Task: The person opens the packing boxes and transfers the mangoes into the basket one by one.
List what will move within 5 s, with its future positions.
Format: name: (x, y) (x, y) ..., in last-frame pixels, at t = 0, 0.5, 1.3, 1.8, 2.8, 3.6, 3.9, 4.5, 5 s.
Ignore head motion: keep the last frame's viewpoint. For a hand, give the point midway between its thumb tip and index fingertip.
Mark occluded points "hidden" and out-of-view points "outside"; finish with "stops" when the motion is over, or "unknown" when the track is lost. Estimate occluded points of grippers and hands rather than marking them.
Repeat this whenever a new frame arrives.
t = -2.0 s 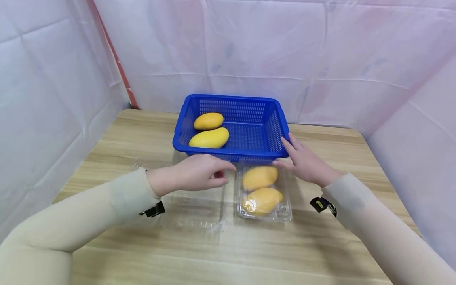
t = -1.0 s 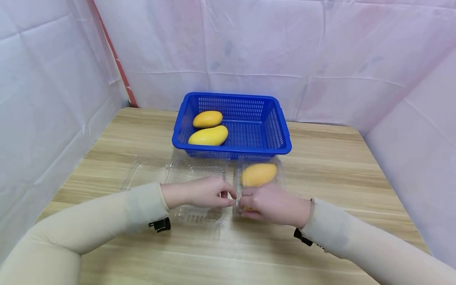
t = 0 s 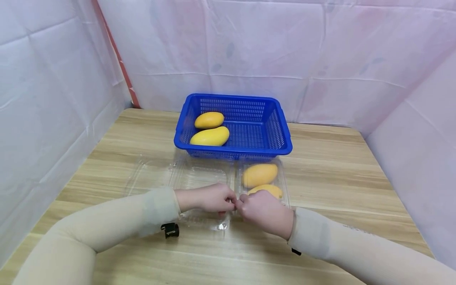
left hand: (243, 212) (245, 213) (246, 210) (244, 211) (247, 211) (244, 175) (244, 172) stops
right hand: (252, 209) (250, 207) (252, 203) (255, 206) (255, 208) (254, 217) (254, 185) (250, 167) (248, 165)

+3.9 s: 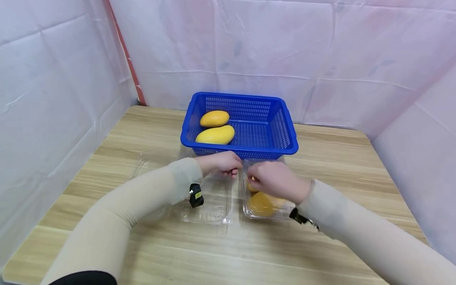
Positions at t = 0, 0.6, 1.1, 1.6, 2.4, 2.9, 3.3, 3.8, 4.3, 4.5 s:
left hand: (250, 171) (249, 168) (252, 169) (253, 170) (249, 166) (247, 167) (246, 168) (234, 150) (202, 127) (201, 129)
right hand: (260, 184) (256, 166) (253, 164) (254, 164) (260, 160) (260, 157) (258, 158) (256, 184) (252, 210) (253, 211)

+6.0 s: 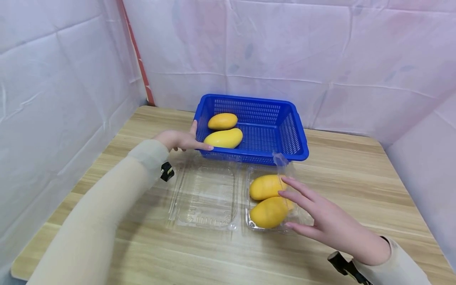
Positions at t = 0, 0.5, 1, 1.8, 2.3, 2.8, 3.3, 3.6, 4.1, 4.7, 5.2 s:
clear plastic clamshell box: (274, 196) (277, 198) (282, 198) (289, 197) (294, 197) (298, 198) (301, 198) (301, 199) (298, 200) (295, 199) (289, 198)
right hand: (290, 213) (302, 211) (312, 211) (328, 211) (344, 211) (356, 209) (364, 215) (365, 222) (360, 224) (352, 228) (346, 225)

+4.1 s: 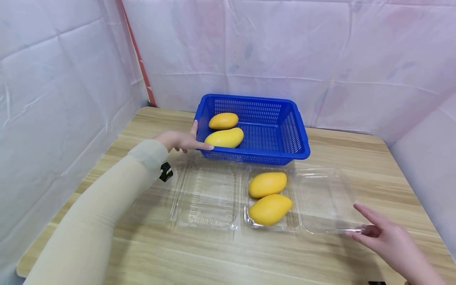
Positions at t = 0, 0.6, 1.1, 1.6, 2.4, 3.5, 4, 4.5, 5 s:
right hand: (362, 224) (354, 227) (348, 224) (301, 209) (274, 212) stops

